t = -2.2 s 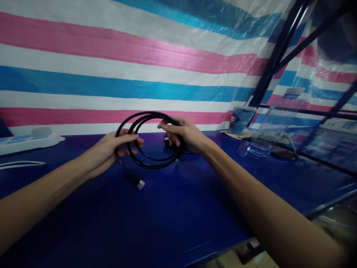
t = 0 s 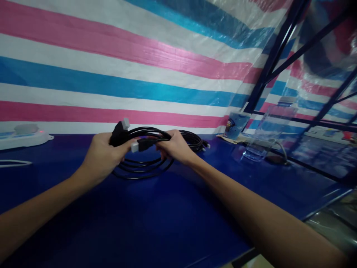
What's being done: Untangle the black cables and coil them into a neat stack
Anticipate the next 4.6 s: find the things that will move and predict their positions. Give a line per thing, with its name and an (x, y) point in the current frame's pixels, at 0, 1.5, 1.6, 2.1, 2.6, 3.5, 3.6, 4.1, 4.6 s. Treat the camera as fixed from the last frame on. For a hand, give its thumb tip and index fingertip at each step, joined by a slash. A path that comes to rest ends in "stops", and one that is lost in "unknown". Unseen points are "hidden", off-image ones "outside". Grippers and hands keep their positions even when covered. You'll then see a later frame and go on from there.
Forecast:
black HDMI cable: (142, 151) (155, 152) (156, 148) (152, 150) (154, 149) (153, 157) (156, 159) (154, 159) (147, 168)
left hand: (142, 136)/(127, 152) (159, 140)/(132, 157) (159, 144)/(131, 155) (150, 142)/(126, 155) (151, 143)/(125, 154) (146, 153)/(132, 169) (144, 155)/(135, 169) (145, 147)/(136, 162) (155, 152)/(147, 147)
right hand: (151, 137)/(158, 146) (158, 137)/(175, 148) (160, 137)/(176, 146) (156, 144)/(175, 147) (160, 144)/(177, 147) (163, 153)/(180, 156) (163, 155)/(181, 160) (163, 153)/(179, 157) (154, 189)/(166, 184)

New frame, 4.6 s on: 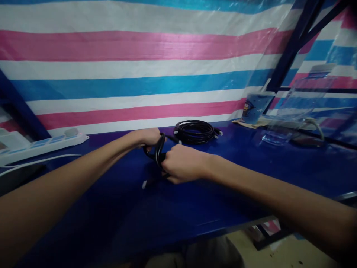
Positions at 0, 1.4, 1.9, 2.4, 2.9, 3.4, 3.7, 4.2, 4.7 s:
black HDMI cable: (161, 156) (195, 124) (193, 125) (193, 125) hidden hidden hidden hidden hidden
bunch of black cables: (195, 132) (195, 132) (195, 132) (195, 132) (191, 130) (183, 126) (153, 128) (143, 129) (135, 133)
left hand: (167, 143)/(159, 140) (186, 117)/(178, 123) unknown
right hand: (167, 173)/(176, 168) (202, 124)/(210, 125) (151, 167)/(149, 167) (146, 156)/(155, 162) (176, 137)/(185, 131) (167, 123)/(167, 125) (153, 114)/(163, 125) (205, 101)/(203, 109) (191, 105)/(191, 113)

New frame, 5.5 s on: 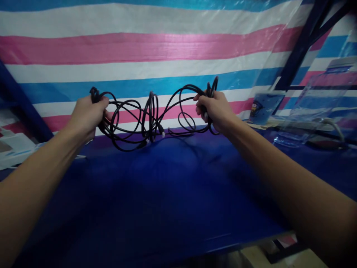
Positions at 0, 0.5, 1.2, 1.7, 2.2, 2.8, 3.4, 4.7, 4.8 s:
black HDMI cable: hidden hidden hidden (245, 103) (218, 112) (224, 94) (177, 131) (175, 137) (174, 136)
bunch of black cables: (142, 121) (124, 128) (126, 134) (114, 139) (117, 140) (108, 137) (94, 140) stops
left hand: (113, 103)/(110, 105) (91, 113)/(73, 118) (196, 133)/(196, 118) (141, 148)/(122, 156) (131, 102)/(130, 107) (162, 139)/(156, 143) (178, 120)/(179, 137) (160, 122)/(161, 123) (160, 124)/(161, 125)
right hand: (198, 102)/(196, 101) (215, 101)/(218, 103) (196, 95)/(194, 102) (245, 71)/(249, 77) (203, 93)/(202, 101) (249, 36)/(234, 61) (174, 141)/(172, 141) (181, 123)/(180, 126) (183, 124)/(181, 124)

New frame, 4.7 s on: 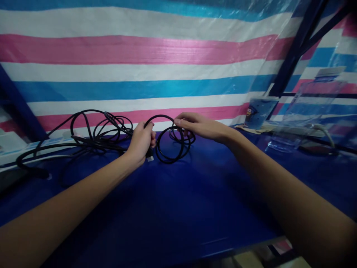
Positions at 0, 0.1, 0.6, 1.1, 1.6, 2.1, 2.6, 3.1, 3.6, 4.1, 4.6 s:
black HDMI cable: (170, 139) (170, 138) (177, 144) (166, 126) (169, 141) (176, 142) (169, 131) (172, 131) (171, 139) (156, 137) (158, 138)
left hand: (155, 123)/(156, 125) (155, 125)/(156, 127) (169, 123)/(163, 122) (150, 110)/(142, 125) (160, 124)/(163, 125) (166, 127)/(169, 127) (156, 114)/(154, 112) (163, 115)/(162, 122) (160, 121)/(162, 116) (143, 119)/(148, 106) (152, 121)/(149, 118)
right hand: (175, 125)/(175, 128) (178, 126)/(176, 126) (167, 122)/(167, 122) unknown

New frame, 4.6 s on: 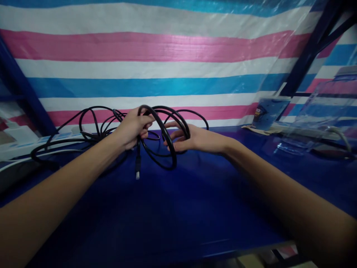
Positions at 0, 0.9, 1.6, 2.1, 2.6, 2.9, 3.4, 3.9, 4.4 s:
black HDMI cable: (165, 136) (178, 138) (159, 112) (159, 108) (186, 133) (183, 134) (185, 138) (182, 140) (187, 136)
left hand: (160, 118)/(157, 116) (164, 130)/(163, 126) (141, 106)/(143, 108) (150, 114)/(154, 119) (162, 108)/(173, 120) (185, 129)/(178, 129) (177, 130)/(178, 133) (179, 132)/(176, 142) (183, 128)/(180, 140)
right hand: (168, 147)/(161, 128) (167, 124)/(162, 126) (182, 112)/(171, 112) (172, 114)/(178, 103) (193, 114)/(193, 114) (195, 121)/(191, 120) (192, 130)/(191, 135) (192, 138)/(186, 138) (194, 130)/(190, 128)

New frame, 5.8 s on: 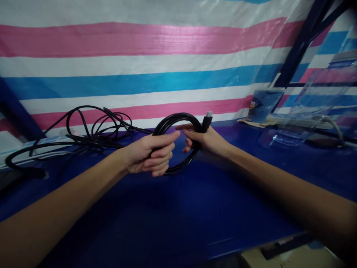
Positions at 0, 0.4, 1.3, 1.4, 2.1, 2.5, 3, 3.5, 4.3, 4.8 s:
black HDMI cable: (176, 143) (177, 143) (175, 142) (178, 142) (181, 142) (189, 141) (187, 137) (187, 136) (186, 136) (190, 136)
left hand: (177, 128)/(151, 154) (175, 122)/(162, 141) (173, 135)/(157, 148) (175, 137)/(153, 149) (178, 133)/(166, 145) (180, 119)/(170, 139) (183, 132)/(177, 132) (178, 133)/(178, 131) (172, 130)/(175, 132) (174, 125)/(177, 128)
right hand: (182, 132)/(175, 130) (180, 133)/(175, 135) (183, 134)/(179, 136) (184, 135)/(180, 137) (192, 130)/(187, 132) (189, 129)/(192, 136) (194, 127)/(197, 132) (198, 131)/(200, 135) (200, 130)/(199, 136) (206, 128)/(206, 134)

